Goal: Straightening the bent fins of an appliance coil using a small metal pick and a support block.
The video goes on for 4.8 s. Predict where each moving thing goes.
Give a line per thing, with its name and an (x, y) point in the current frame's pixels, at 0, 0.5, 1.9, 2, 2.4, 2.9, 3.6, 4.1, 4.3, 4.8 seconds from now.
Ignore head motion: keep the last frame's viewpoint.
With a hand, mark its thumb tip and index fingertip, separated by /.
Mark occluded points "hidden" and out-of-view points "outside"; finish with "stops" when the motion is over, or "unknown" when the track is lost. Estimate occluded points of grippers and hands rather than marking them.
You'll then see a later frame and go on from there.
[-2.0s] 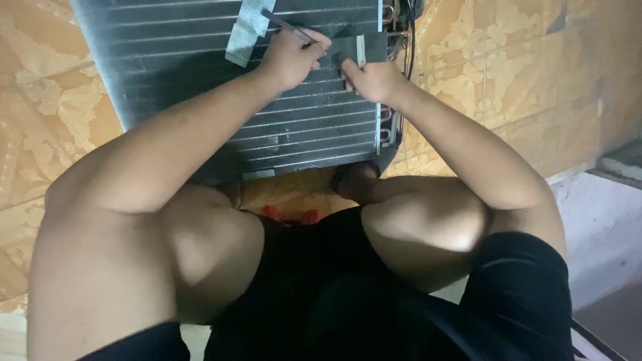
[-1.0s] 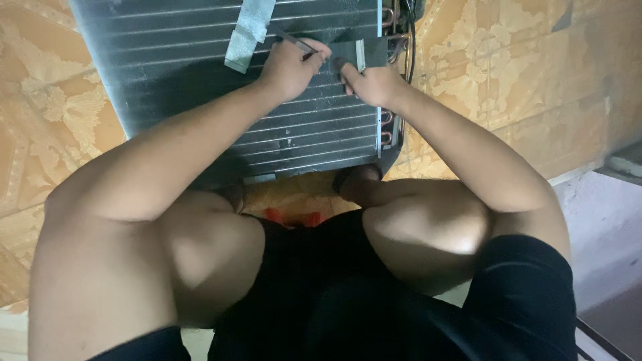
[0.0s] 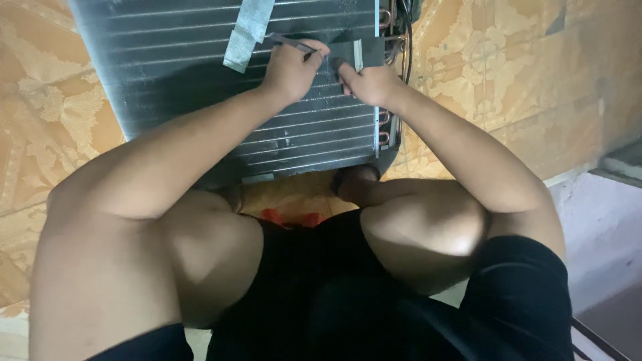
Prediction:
left hand: (318, 54)/(325, 54) (320, 49)/(324, 49) (320, 48)/(324, 45) (318, 52)/(325, 49) (320, 63)/(326, 62) (323, 64)/(328, 64) stops
right hand: (343, 64)/(345, 90) (345, 60)/(344, 43) (347, 59)/(338, 48) (347, 58)/(342, 42) (346, 64)/(342, 49) (345, 65)/(341, 45) (348, 71)/(341, 50) (355, 63)/(339, 52) stops

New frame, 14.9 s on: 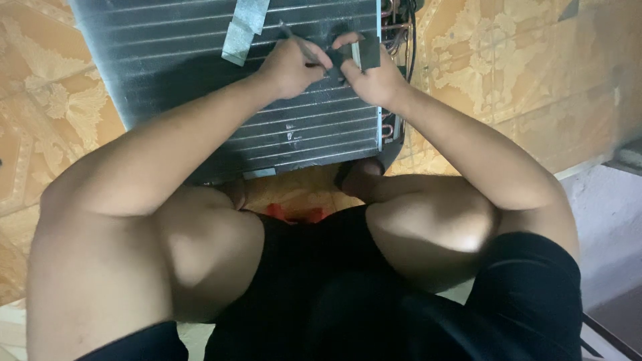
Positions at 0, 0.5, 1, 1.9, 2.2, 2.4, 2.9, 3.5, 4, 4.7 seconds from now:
thin metal pick: (303, 47) (300, 41) (294, 38) (301, 35) (302, 35) (301, 35) (301, 32) (306, 37) (310, 37) (313, 45)
left hand: (319, 72)/(327, 68) (319, 74)/(328, 69) (320, 68)/(330, 67) (321, 61)/(323, 65) stops

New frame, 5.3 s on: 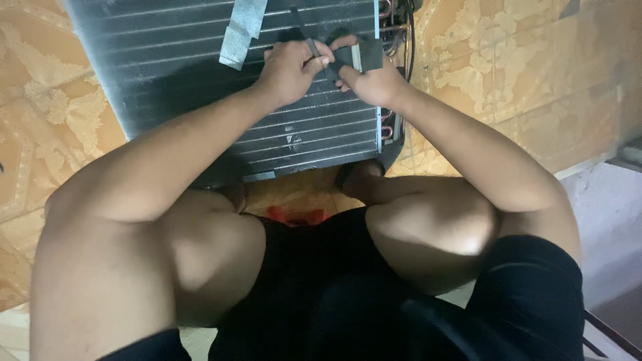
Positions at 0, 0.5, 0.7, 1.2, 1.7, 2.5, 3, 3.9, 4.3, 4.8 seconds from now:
thin metal pick: (309, 42) (316, 40) (325, 56) (308, 38) (308, 37) (308, 34) (311, 35) (312, 39) (329, 48) (308, 33)
left hand: (324, 59)/(330, 60) (327, 57)/(331, 60) (327, 68)/(332, 76) (321, 56)/(325, 58) (321, 51)/(324, 57) (323, 53)/(326, 57) (325, 54)/(328, 58) (324, 57)/(330, 57) (332, 63)/(335, 65) (322, 51)/(327, 51)

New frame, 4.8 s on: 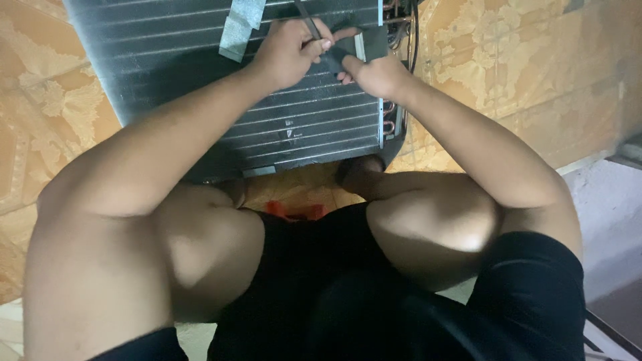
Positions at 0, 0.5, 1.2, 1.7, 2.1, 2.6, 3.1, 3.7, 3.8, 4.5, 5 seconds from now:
thin metal pick: (310, 24) (312, 23) (319, 29) (332, 33) (313, 20) (310, 16) (312, 18) (312, 21) (313, 22) (316, 25) (306, 25)

